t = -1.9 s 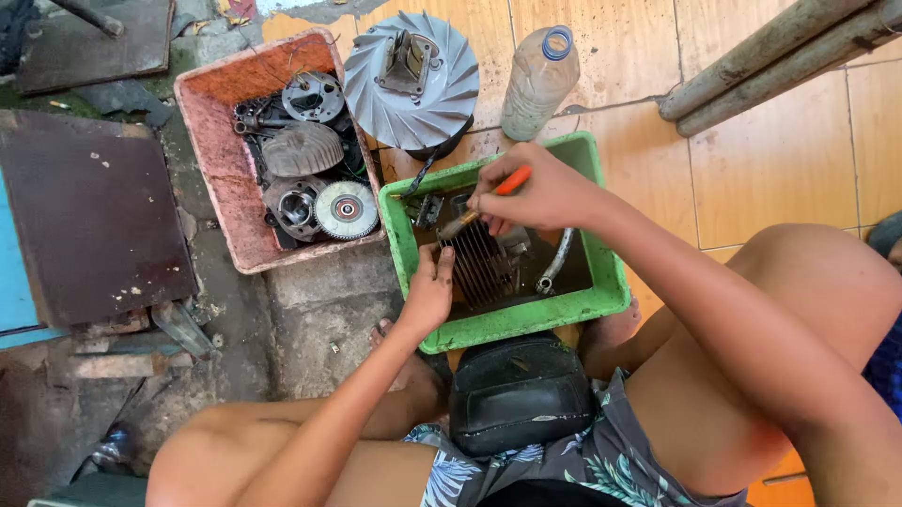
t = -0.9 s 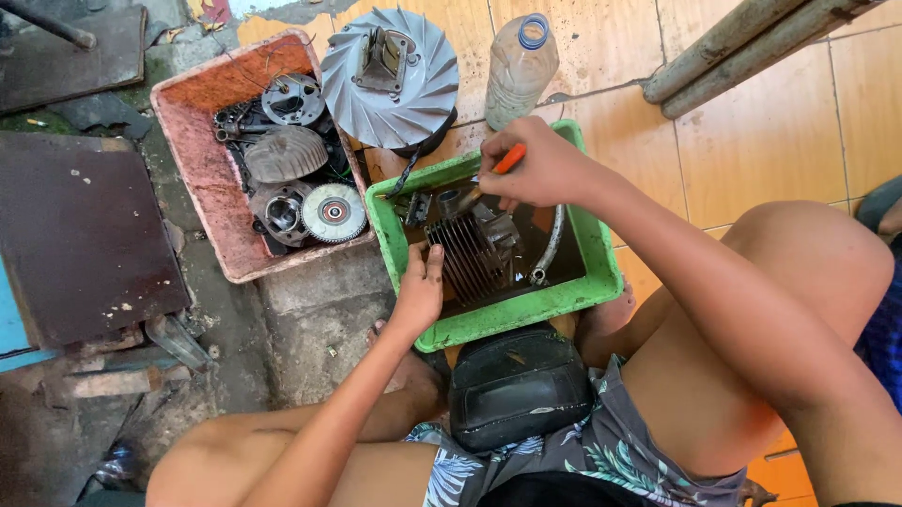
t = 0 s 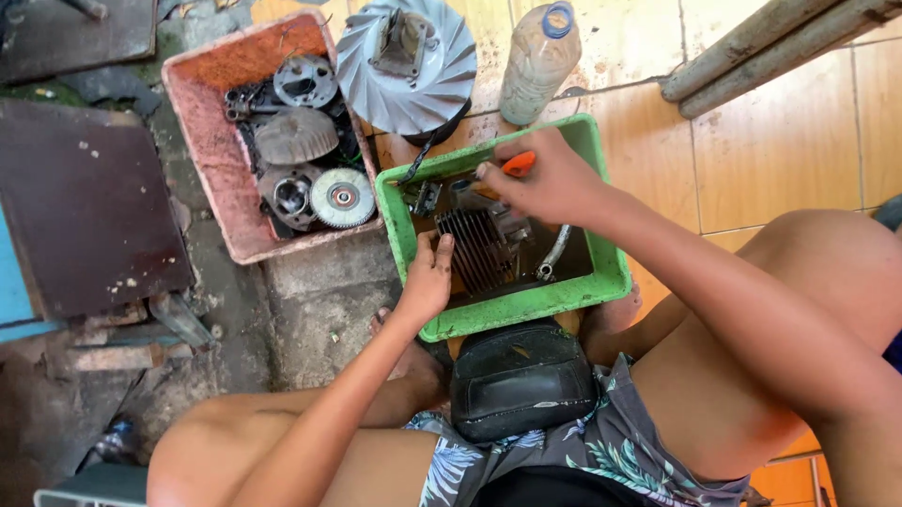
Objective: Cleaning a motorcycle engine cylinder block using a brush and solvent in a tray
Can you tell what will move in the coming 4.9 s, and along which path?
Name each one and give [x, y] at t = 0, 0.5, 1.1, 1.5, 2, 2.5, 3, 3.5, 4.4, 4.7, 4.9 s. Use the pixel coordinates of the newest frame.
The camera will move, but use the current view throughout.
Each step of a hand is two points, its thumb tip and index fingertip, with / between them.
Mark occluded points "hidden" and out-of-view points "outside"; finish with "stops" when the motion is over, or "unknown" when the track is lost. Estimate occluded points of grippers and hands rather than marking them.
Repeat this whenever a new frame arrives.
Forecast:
orange-handled paintbrush: [499, 172] [508, 219] [528, 244] [530, 202] [498, 184] [490, 178] [491, 178] [502, 167] [492, 171] stops
right hand: [487, 174]/[502, 190] [492, 225]/[519, 240] [519, 250]/[535, 264] [523, 204]/[527, 219] [493, 195]/[485, 192] [482, 187]/[488, 179] [487, 193]/[491, 187] [496, 175]/[498, 170] [490, 177]/[489, 172] [494, 182]/[489, 179] [490, 183]/[492, 182]

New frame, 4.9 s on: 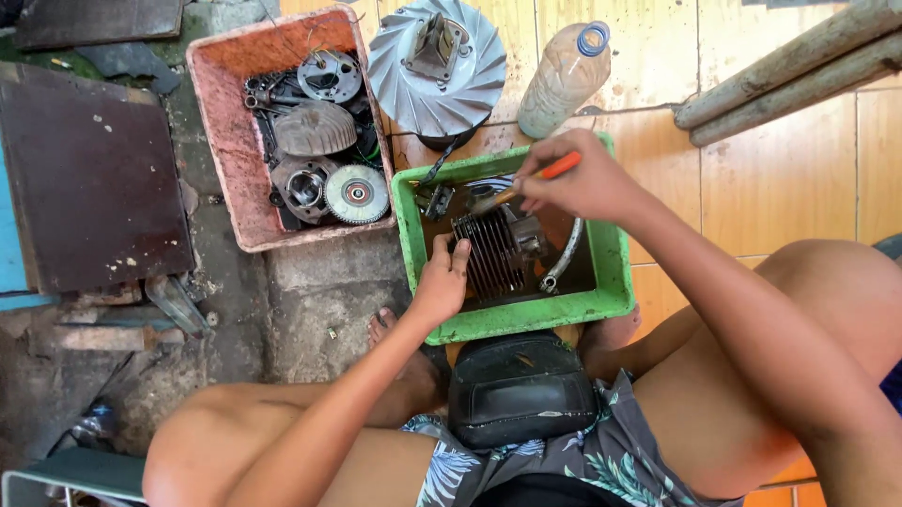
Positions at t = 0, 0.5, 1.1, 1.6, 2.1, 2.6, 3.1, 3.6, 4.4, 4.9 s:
orange-handled paintbrush: [524, 183] [524, 173] [523, 177] [474, 184] [488, 152] [493, 145] [493, 151] [495, 148] [516, 156] [532, 167]
right hand: [520, 190]/[521, 190] [523, 178]/[523, 174] [523, 182]/[512, 178] [468, 192]/[465, 181] [470, 151]/[485, 153] [482, 143]/[492, 153] [481, 149]/[491, 151] [485, 140]/[493, 155] [493, 151]/[498, 164] [508, 165]/[515, 177]

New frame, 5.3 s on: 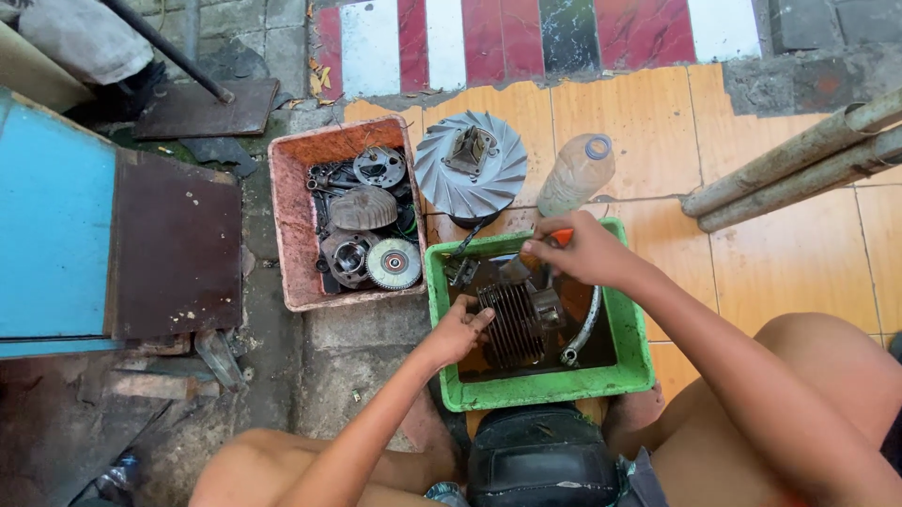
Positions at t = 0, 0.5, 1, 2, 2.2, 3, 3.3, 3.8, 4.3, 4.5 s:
orange-handled paintbrush: [543, 249] [539, 264] [550, 267] [544, 269] [541, 267] [523, 272] [518, 266] [537, 254] [526, 269] [519, 275]
right hand: [530, 250]/[533, 256] [532, 265]/[532, 269] [548, 277]/[552, 278] [520, 276]/[512, 278] [517, 282]/[507, 270] [504, 283]/[504, 273] [506, 273]/[501, 265] [536, 258]/[527, 241] [516, 281]/[509, 276] [502, 288]/[497, 281]

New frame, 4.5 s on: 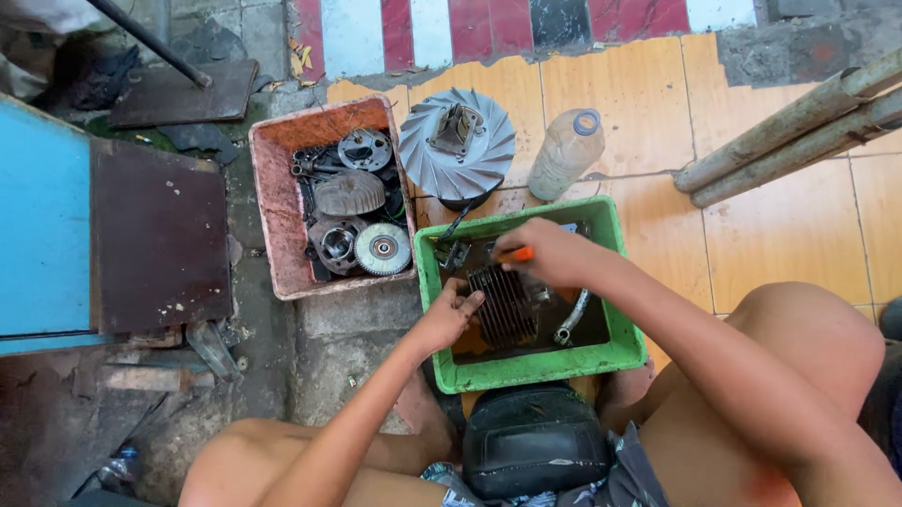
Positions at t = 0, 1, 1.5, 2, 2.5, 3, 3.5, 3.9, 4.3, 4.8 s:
orange-handled paintbrush: [510, 258] [503, 260] [531, 262] [577, 277] [584, 270] [583, 290] [559, 290] [556, 289] [586, 237] hidden
finned engine cylinder block: [506, 304] [506, 305] [506, 300] [508, 302] [510, 303] [515, 305] [501, 303] [501, 304] [504, 305] [509, 323]
left hand: [480, 298]/[470, 290] [479, 297]/[470, 289] [478, 294]/[468, 287] [480, 285]/[470, 284] [481, 275]/[463, 280] [479, 277]/[459, 281] [443, 274]/[460, 293] [444, 275]/[465, 299] [463, 275]/[461, 295] [434, 264]/[438, 274]
right hand: [493, 272]/[488, 265] [501, 271]/[498, 263] [535, 271]/[538, 264] [567, 293]/[584, 294] [589, 303]/[595, 284] [598, 297]/[586, 289] [565, 301]/[556, 293] [546, 294]/[556, 277] [557, 247]/[583, 218] [537, 158]/[576, 129]

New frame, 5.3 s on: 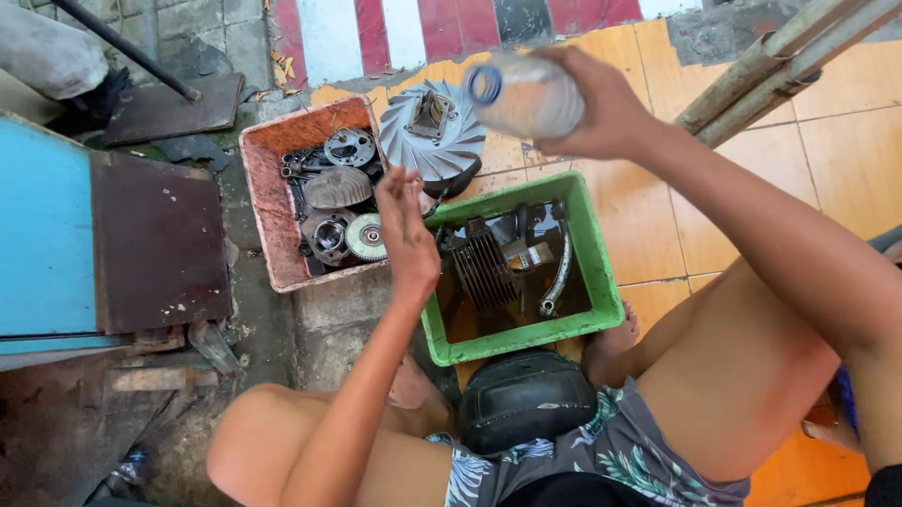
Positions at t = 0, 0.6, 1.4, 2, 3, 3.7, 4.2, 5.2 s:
clear plastic bottle: [528, 97] [511, 241] [503, 208] [521, 232] [598, 198] [613, 206] [629, 195] [650, 198]
left hand: [406, 185]/[408, 170] [498, 170]/[521, 216] [449, 133]/[486, 150] [453, 142]/[492, 152] [469, 211]/[485, 233] [476, 254]/[475, 247] [485, 245]/[473, 223] [512, 285]/[502, 243]
right hand: [541, 142]/[535, 52] [513, 284]/[490, 194] [510, 244]/[482, 171] [509, 266]/[484, 196] [566, 249]/[520, 198] [585, 252]/[544, 206] [593, 241]/[549, 193] [615, 242]/[570, 200]

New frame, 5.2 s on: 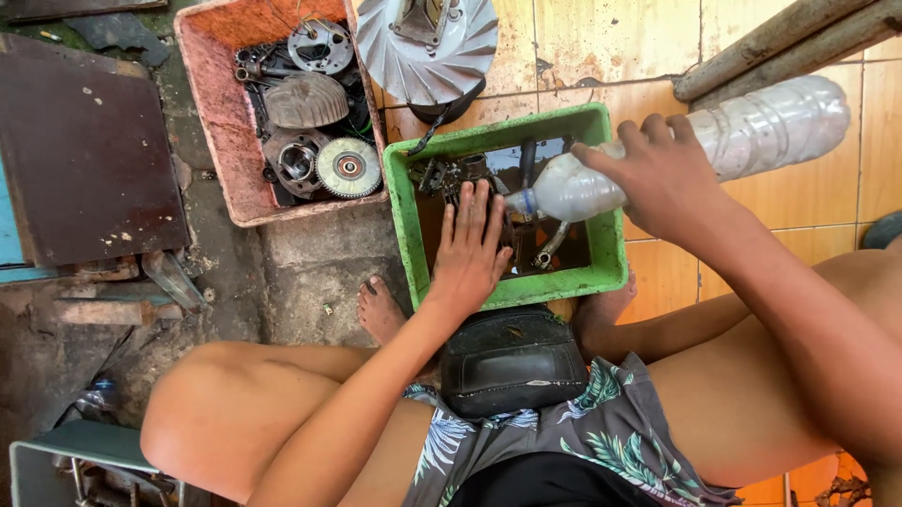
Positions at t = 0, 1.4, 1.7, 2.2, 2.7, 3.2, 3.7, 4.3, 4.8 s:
orange-handled paintbrush: hidden hidden hidden hidden hidden [593, 130] [575, 191] [621, 270] [525, 247]
clear plastic bottle: [684, 149] [647, 156] [641, 168] [597, 149] [591, 0] [562, 46] stops
left hand: [511, 247]/[502, 198] [506, 249]/[492, 201] [479, 223]/[441, 183] [460, 218]/[445, 208] [460, 206]/[451, 205] [460, 201]/[446, 204] [464, 202]/[449, 205] [470, 204]/[454, 207] [462, 199]/[447, 203]
right hand: [633, 201]/[587, 148] [609, 222]/[551, 174] [602, 230]/[549, 189] [593, 198]/[576, 112] [558, 32]/outside [561, 133]/[593, 116] [588, 185]/[589, 183] [605, 278]/[612, 245] [563, 254]/[551, 257]

